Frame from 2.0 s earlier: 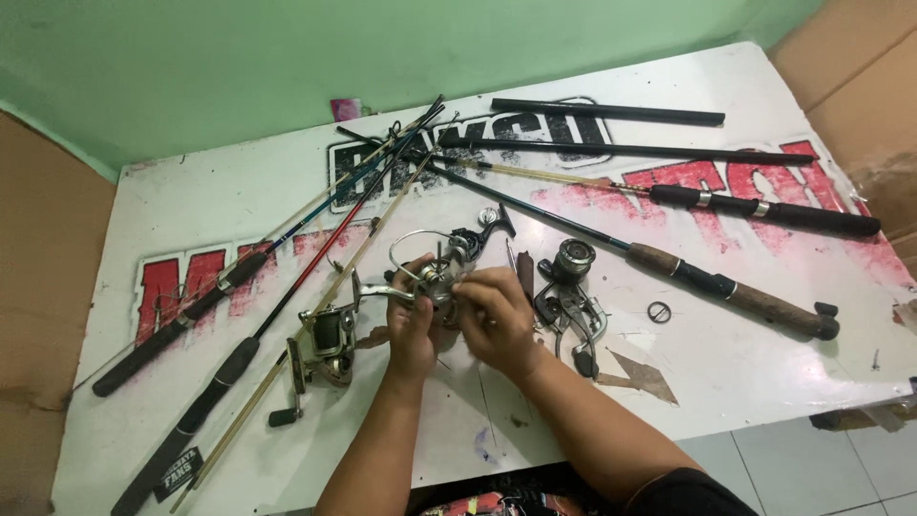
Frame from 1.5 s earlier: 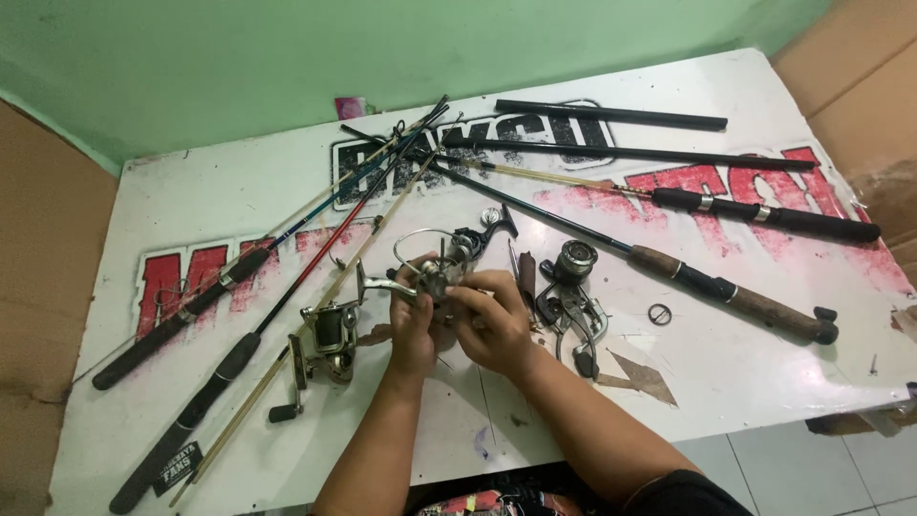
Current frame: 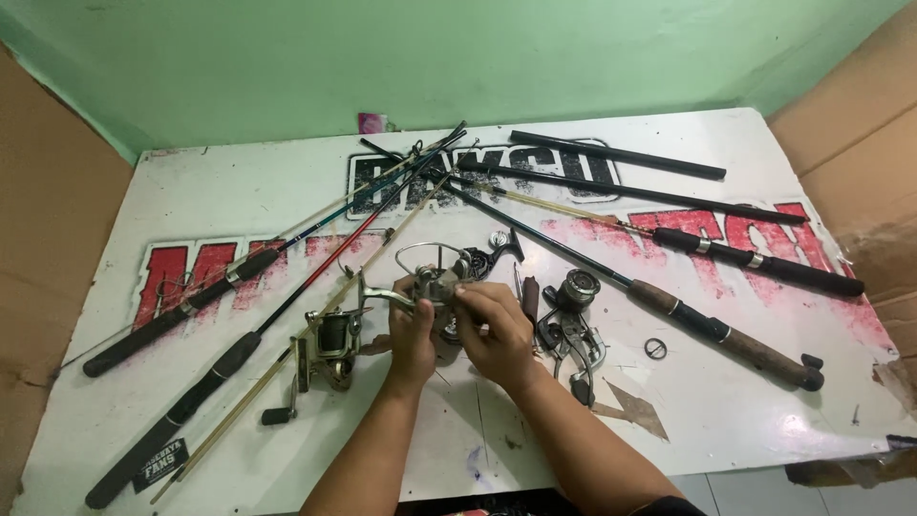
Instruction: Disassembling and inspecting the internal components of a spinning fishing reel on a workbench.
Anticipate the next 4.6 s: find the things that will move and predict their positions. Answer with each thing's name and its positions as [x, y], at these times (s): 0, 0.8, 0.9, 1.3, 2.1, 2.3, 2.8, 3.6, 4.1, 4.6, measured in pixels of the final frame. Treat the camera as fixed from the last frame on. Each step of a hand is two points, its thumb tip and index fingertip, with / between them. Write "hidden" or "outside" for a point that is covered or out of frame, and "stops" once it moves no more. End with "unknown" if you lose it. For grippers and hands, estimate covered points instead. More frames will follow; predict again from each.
small gray-brown sandpaper scrap: [446, 290] [456, 293] [460, 291] [463, 290] [466, 291] [467, 291] [469, 292] [467, 290] [472, 286] [478, 284]
left hand: [432, 300]/[430, 274] [437, 308]/[435, 275] [434, 308]/[431, 275] [432, 306]/[428, 277] [426, 301]/[431, 276] [431, 299]/[436, 272] [428, 307]/[427, 281] [449, 307]/[445, 277] [427, 299]/[435, 271] [443, 296]/[447, 265]
right hand: [455, 304]/[453, 293] [466, 309]/[453, 302] [471, 305]/[462, 299] [472, 303]/[464, 298] [461, 321]/[452, 318] [470, 311]/[461, 307] [470, 305]/[466, 300] [471, 309]/[468, 302] [479, 299]/[473, 292] [482, 297]/[486, 289]

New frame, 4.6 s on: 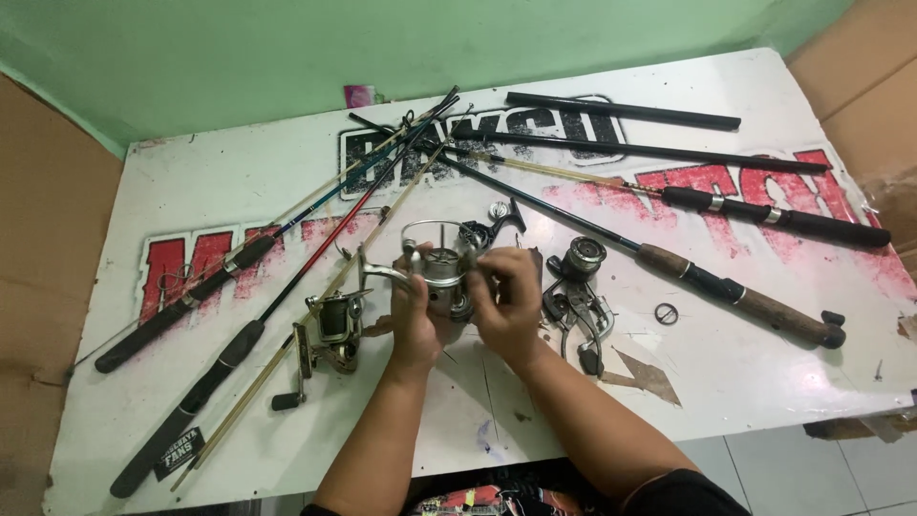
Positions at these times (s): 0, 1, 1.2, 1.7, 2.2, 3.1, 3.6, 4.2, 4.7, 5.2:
left hand: [434, 274]/[439, 240] [422, 271]/[431, 247] [408, 261]/[423, 243] [410, 272]/[411, 249] [430, 298]/[431, 244] [428, 311]/[427, 252] [410, 302]/[428, 255] [421, 289]/[428, 265] [436, 272]/[432, 261] [427, 274]/[426, 266]
right hand: [476, 271]/[479, 263] [474, 279]/[474, 273] [455, 296]/[450, 294] [461, 285]/[461, 282] [450, 295]/[443, 294] [452, 292]/[451, 288] [456, 291]/[450, 289] [446, 302]/[444, 302] [457, 290]/[448, 287] [451, 294]/[442, 289]

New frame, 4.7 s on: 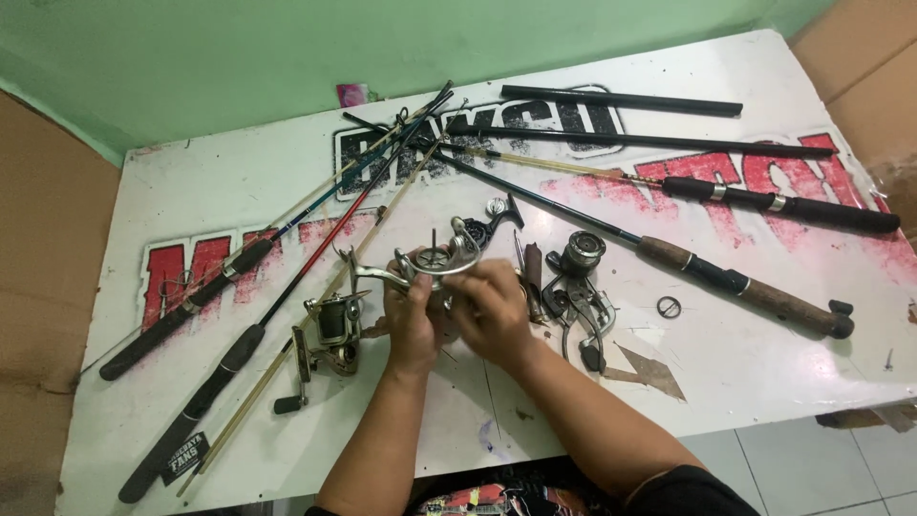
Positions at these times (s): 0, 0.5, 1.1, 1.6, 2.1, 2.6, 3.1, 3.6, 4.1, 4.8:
left hand: [432, 269]/[429, 258] [425, 271]/[423, 262] [423, 271]/[420, 255] [435, 273]/[440, 260] [432, 267]/[437, 250] [412, 275]/[414, 244] [431, 272]/[449, 244] [400, 285]/[425, 250] [430, 283]/[427, 254] [426, 278]/[424, 251]
right hand: [456, 286]/[446, 283] [449, 290]/[439, 285] [446, 299]/[433, 297] [481, 262]/[470, 257] [463, 280]/[457, 276] [456, 289]/[447, 285] [449, 292]/[437, 293] [453, 287]/[443, 286] [447, 297]/[439, 297] [448, 303]/[440, 301]

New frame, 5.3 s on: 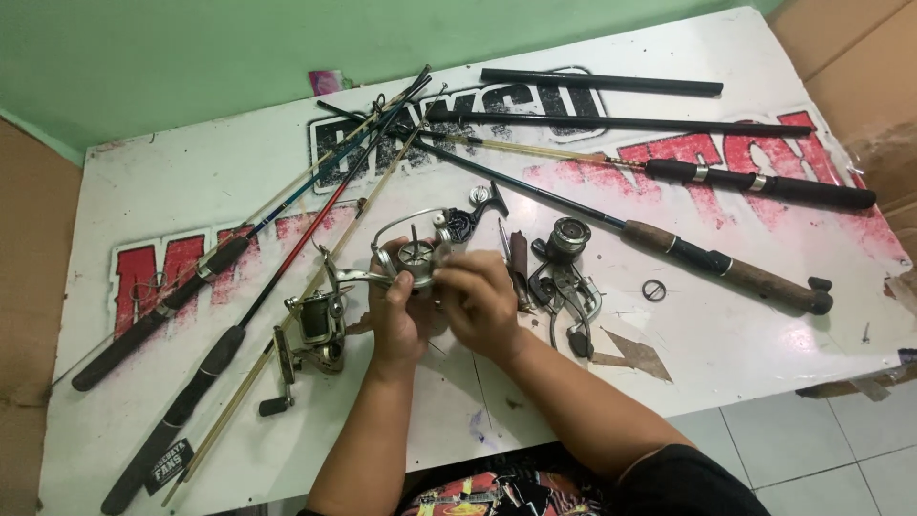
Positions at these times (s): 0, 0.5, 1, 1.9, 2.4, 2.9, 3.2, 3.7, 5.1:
left hand: [409, 274]/[406, 241] [393, 269]/[402, 233] [380, 265]/[390, 231] [377, 267]/[395, 229] [368, 262]/[388, 233] [384, 260]/[395, 229] [406, 267]/[401, 233] [411, 270]/[403, 232] [382, 277]/[415, 244]
right hand: [445, 278]/[436, 275] [426, 298]/[414, 301] [432, 292]/[416, 290] [434, 287]/[424, 285] [432, 292]/[420, 292] [444, 275]/[439, 271] [439, 284]/[433, 284] [449, 275]/[441, 277] [438, 286]/[426, 287]

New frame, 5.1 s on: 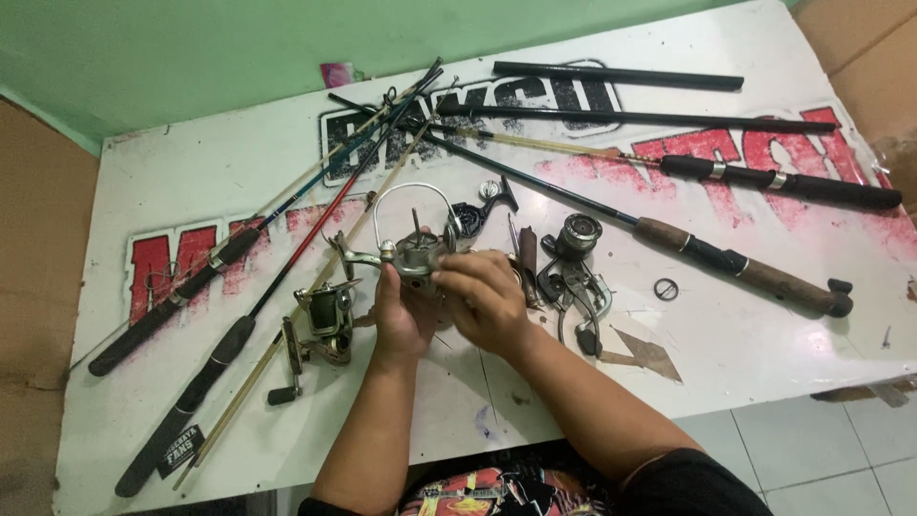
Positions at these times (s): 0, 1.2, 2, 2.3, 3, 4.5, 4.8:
small gray-brown sandpaper scrap: [436, 258] [434, 270] [445, 266] [443, 267] [450, 274] [505, 239] [545, 250]
left hand: [390, 271]/[424, 238] [406, 274]/[411, 245] [407, 279]/[420, 247] [422, 284]/[416, 249] [427, 285]/[423, 251] [387, 271]/[401, 234] [410, 271]/[404, 233]
right hand: [446, 280]/[434, 282] [446, 278]/[437, 283] [456, 269]/[445, 271] [452, 275]/[440, 274] [456, 284]/[445, 288] [512, 244]/[505, 228] [552, 260]/[550, 250]

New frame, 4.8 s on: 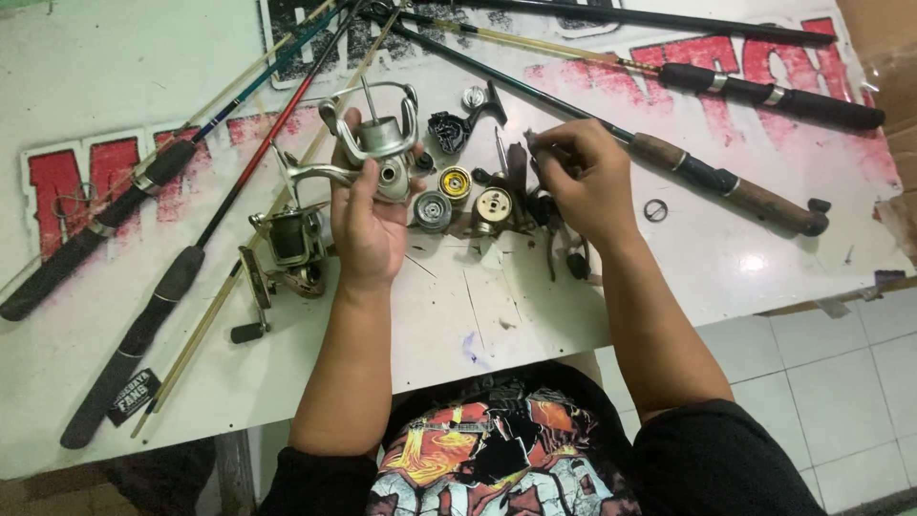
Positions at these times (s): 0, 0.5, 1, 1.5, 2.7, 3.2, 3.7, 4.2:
silver spinning reel without spool: [381, 148] [409, 166] [435, 184] [433, 187] [420, 175] [458, 191] [465, 187] [455, 186]
small gray-brown sandpaper scrap: [533, 140] hidden hidden hidden [517, 168] hidden hidden hidden
left hand: [369, 164]/[359, 116] [385, 179]/[384, 137] [423, 199]/[409, 163] [436, 207]/[427, 162] [402, 197]/[403, 152] [447, 215]/[445, 164] [452, 212]/[453, 163] [454, 224]/[433, 159]
right hand: [540, 153]/[539, 140] [478, 179]/[496, 122] [446, 212]/[452, 166] [448, 208]/[453, 155] [499, 190]/[516, 133] [460, 226]/[463, 164] [473, 205]/[475, 158] [458, 215]/[468, 158]

